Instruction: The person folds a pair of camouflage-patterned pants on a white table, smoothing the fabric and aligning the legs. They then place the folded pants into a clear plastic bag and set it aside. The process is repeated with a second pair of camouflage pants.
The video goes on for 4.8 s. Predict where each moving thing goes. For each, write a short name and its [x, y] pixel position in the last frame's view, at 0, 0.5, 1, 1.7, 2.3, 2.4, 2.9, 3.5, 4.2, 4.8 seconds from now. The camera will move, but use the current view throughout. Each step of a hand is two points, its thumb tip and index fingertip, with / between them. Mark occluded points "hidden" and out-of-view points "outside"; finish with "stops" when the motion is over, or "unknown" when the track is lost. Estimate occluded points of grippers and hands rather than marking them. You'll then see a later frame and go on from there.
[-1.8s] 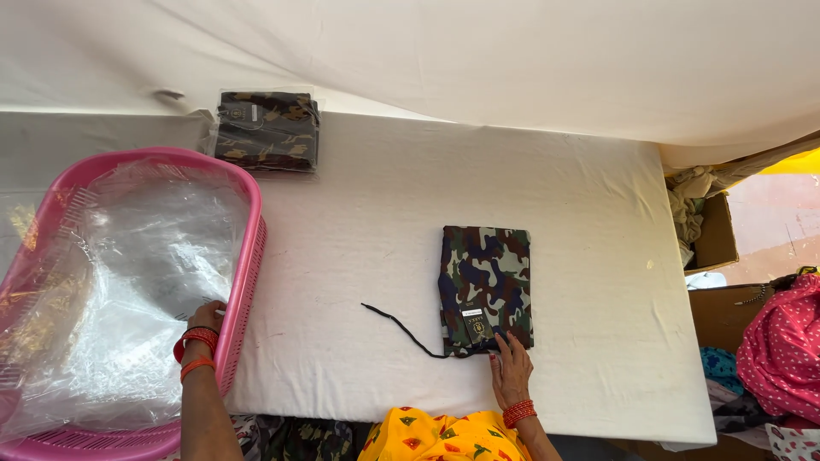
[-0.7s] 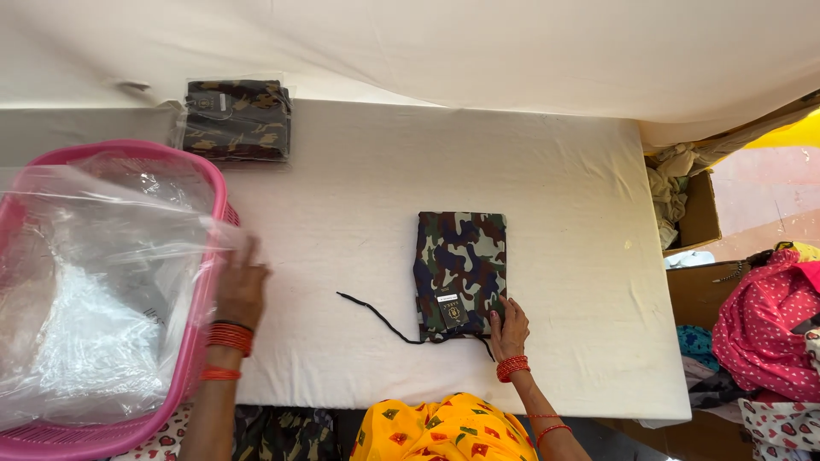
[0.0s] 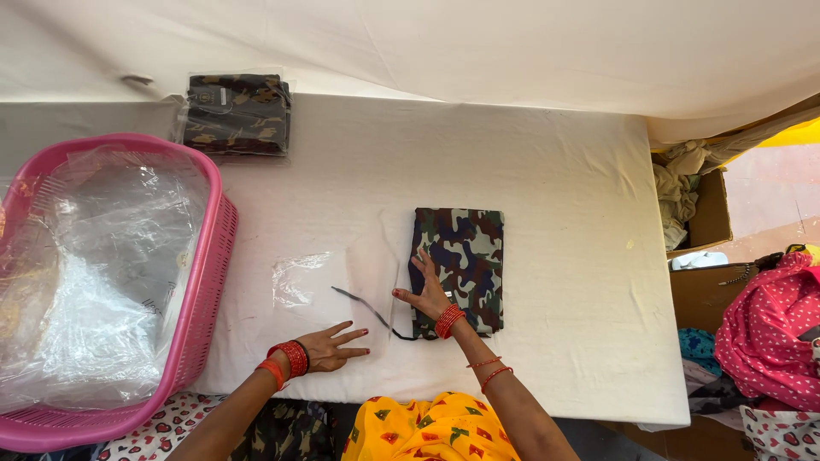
clear plastic bag: [314, 282] [308, 298] [362, 266] [265, 249] [316, 291] [319, 282] [317, 277] [324, 273] [341, 317] [339, 292]
left hand: [333, 358]/[328, 359] [326, 356]/[316, 357] [334, 312]/[348, 297] [354, 366]/[351, 356] [401, 336]/[373, 303] [392, 332]/[371, 301] [375, 327]/[386, 305] [394, 302]/[401, 298] [410, 314]/[420, 306] [408, 328]/[403, 312]
right hand: [394, 292]/[420, 248] [371, 298]/[366, 284] [426, 314]/[427, 310] [378, 293]/[360, 288] [412, 314]/[402, 311] [431, 308]/[411, 297] [472, 294]/[501, 288] [449, 301]/[451, 282] [410, 294]/[441, 278] [459, 296]/[466, 271]

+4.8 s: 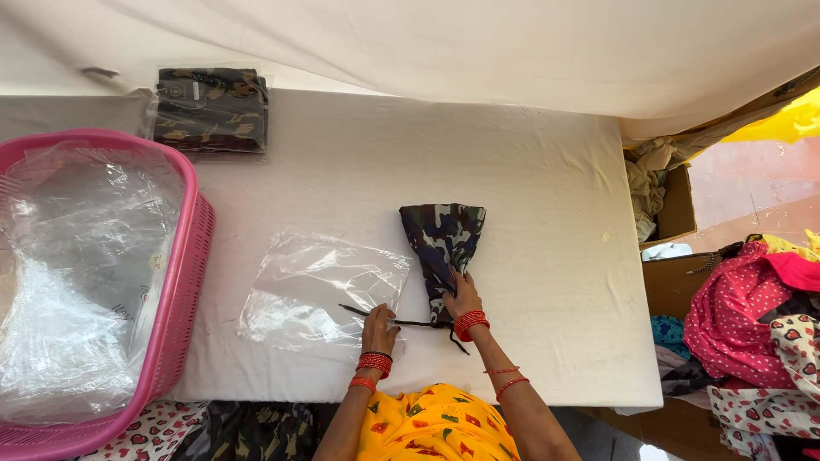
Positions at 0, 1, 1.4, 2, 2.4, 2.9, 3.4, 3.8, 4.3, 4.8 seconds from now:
folded green camouflage pants: [443, 259] [429, 319] [439, 330] [441, 329] [414, 300] [381, 280] stops
clear plastic bag: [325, 295] [354, 271] [343, 258] [377, 267] [385, 278] [399, 289] stops
left hand: [397, 329]/[391, 313] [389, 347]/[388, 344] [377, 313]/[392, 286] [409, 338]/[434, 301] [427, 347]/[451, 307] [437, 357]/[464, 320] [434, 360]/[454, 339] [433, 347]/[436, 327] [392, 352]/[373, 328] [413, 361]/[402, 351]
right hand: [448, 296]/[454, 270] [484, 357]/[466, 328] [490, 369]/[473, 345] [486, 365]/[467, 343] [467, 350]/[447, 326] [414, 317]/[400, 290] [437, 305]/[428, 275] [419, 315]/[406, 287] [391, 335]/[382, 309] [449, 359]/[459, 338]

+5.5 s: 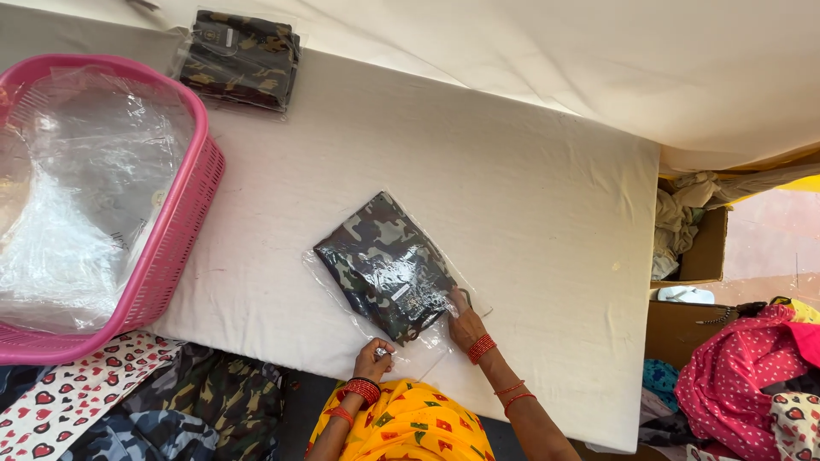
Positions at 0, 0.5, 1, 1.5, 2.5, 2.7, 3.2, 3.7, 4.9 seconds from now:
folded green camouflage pants: [386, 268] [385, 264] [385, 267] [381, 267] [383, 267] [384, 267] [383, 263] [410, 269] [399, 279]
clear plastic bag: [393, 278] [393, 274] [393, 277] [389, 278] [391, 277] [392, 277] [387, 275] [410, 279] [397, 280]
left hand: [390, 355]/[393, 350] [391, 356]/[393, 352] [391, 357]/[393, 353] [392, 359]/[392, 355] [391, 359]/[393, 355] [392, 357]/[393, 353] [398, 347]/[372, 340] [373, 347]/[364, 328] [328, 327]/[320, 315]
right hand: [453, 312]/[451, 290] [450, 324]/[458, 306] [445, 302]/[453, 295] [455, 293]/[449, 287] [443, 303]/[443, 297] [451, 299]/[439, 297] [471, 276]/[485, 269] [466, 324]/[467, 322] [445, 349]/[440, 344]

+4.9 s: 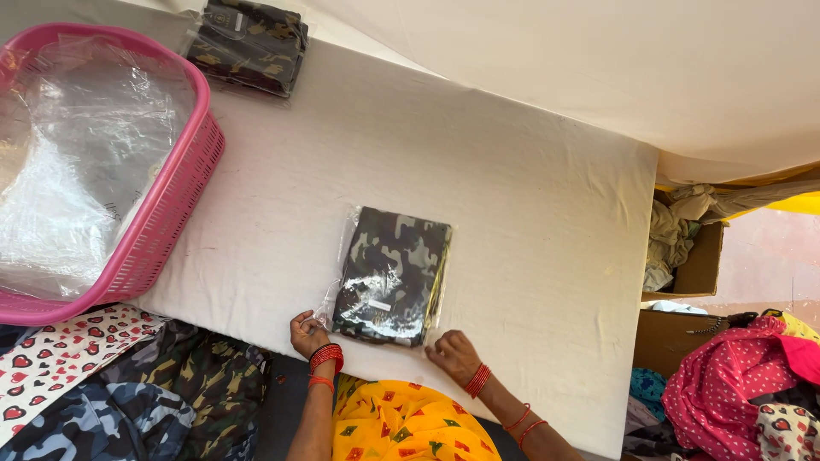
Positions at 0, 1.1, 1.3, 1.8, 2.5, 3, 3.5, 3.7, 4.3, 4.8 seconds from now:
folded green camouflage pants: [392, 277] [384, 286] [383, 283] [395, 292] [312, 109] [249, 49] [245, 50] [241, 53] [236, 42] [236, 42]
clear plastic bag: [389, 278] [381, 286] [381, 283] [393, 291] [310, 109] [248, 48] [243, 49] [241, 52] [236, 42] [236, 42]
left hand: [318, 322]/[311, 308] [350, 316]/[328, 296] [352, 319]/[329, 300] [349, 325]/[326, 303] [248, 99]/[244, 73] [197, 35]/[189, 23] [208, 44]/[200, 3] [228, 54]/[226, 29] [220, 159]/[218, 141] [262, 378]/[250, 353]
right hand: [433, 348]/[428, 343] [441, 282]/[454, 255] [442, 270]/[452, 251] [440, 277]/[445, 266] [363, 131]/[379, 119] [281, 63]/[306, 53] [275, 64]/[299, 43] [273, 74]/[286, 51] [348, 257]/[351, 235] [408, 347]/[408, 325]

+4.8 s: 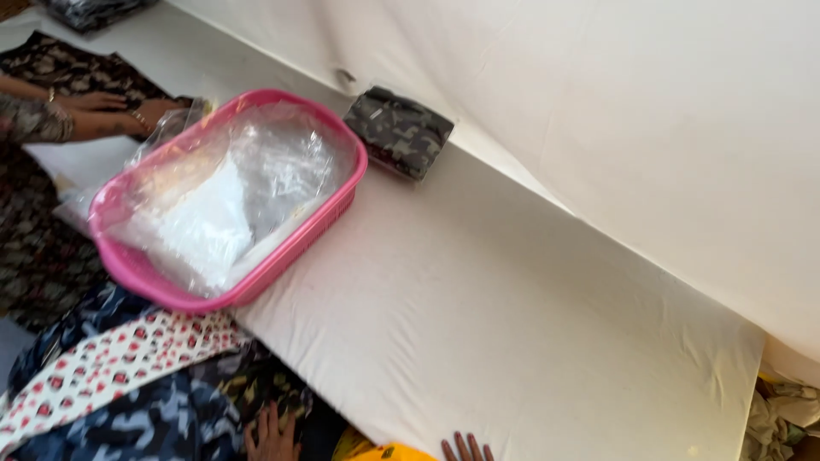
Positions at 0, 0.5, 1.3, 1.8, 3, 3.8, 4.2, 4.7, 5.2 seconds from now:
blue camouflage pants: [147, 416] [147, 416] outside [232, 384] [505, 304] [491, 342] [491, 342] [505, 332] [509, 335]
white heart-print garment: [115, 365] [115, 365] [115, 365] [178, 432] [235, 361] [380, 388] outside outside outside
left hand: [299, 443]/[292, 413] [197, 439]/[173, 412] [149, 456]/outside outside/[215, 452] [193, 353]/[190, 344] [414, 415]/[421, 405] [420, 352]/[426, 350] [466, 393]/[475, 362] [465, 383]/[453, 357]
right hand: [451, 437]/[454, 411] outside/[517, 444] [353, 449]/[352, 401] [253, 363]/[259, 359] [519, 338]/[515, 329] [406, 412]/[402, 405] outside unknown

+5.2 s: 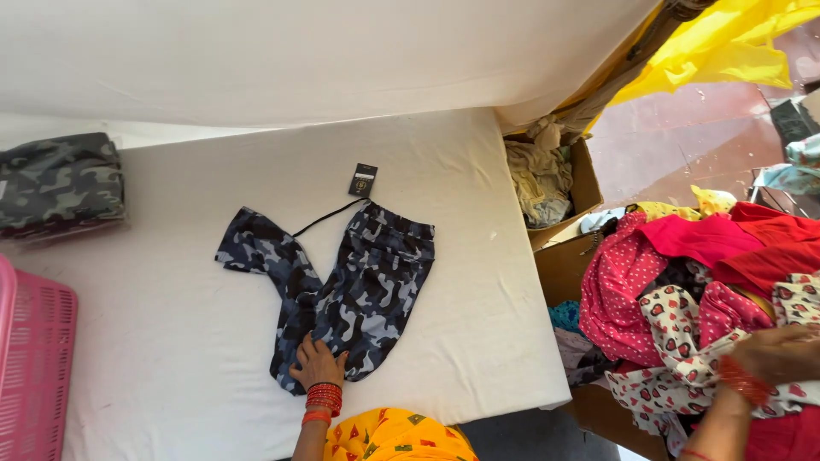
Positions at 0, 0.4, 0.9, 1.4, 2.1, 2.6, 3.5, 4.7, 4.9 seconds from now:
blue camouflage pants: [348, 295] [347, 335] [265, 373] [207, 415] [178, 413] outside outside [208, 212] [55, 295]
white heart-print garment: [775, 352] [678, 394] [678, 394] [678, 394] hidden hidden hidden hidden hidden
left hand: [345, 352]/[321, 338] [324, 382]/[319, 371] [283, 391]/[239, 348] [217, 382]/[228, 366] [101, 386]/[100, 369] outside/[48, 446] [194, 365]/[169, 357] unknown
right hand: [760, 324]/[758, 304] [406, 290]/[428, 264] [292, 336]/[301, 324] [307, 359]/[331, 305] [331, 293]/[334, 288] [351, 262]/[353, 260] [217, 326]/[206, 308] [274, 409]/[282, 389] [303, 404]/[302, 386]

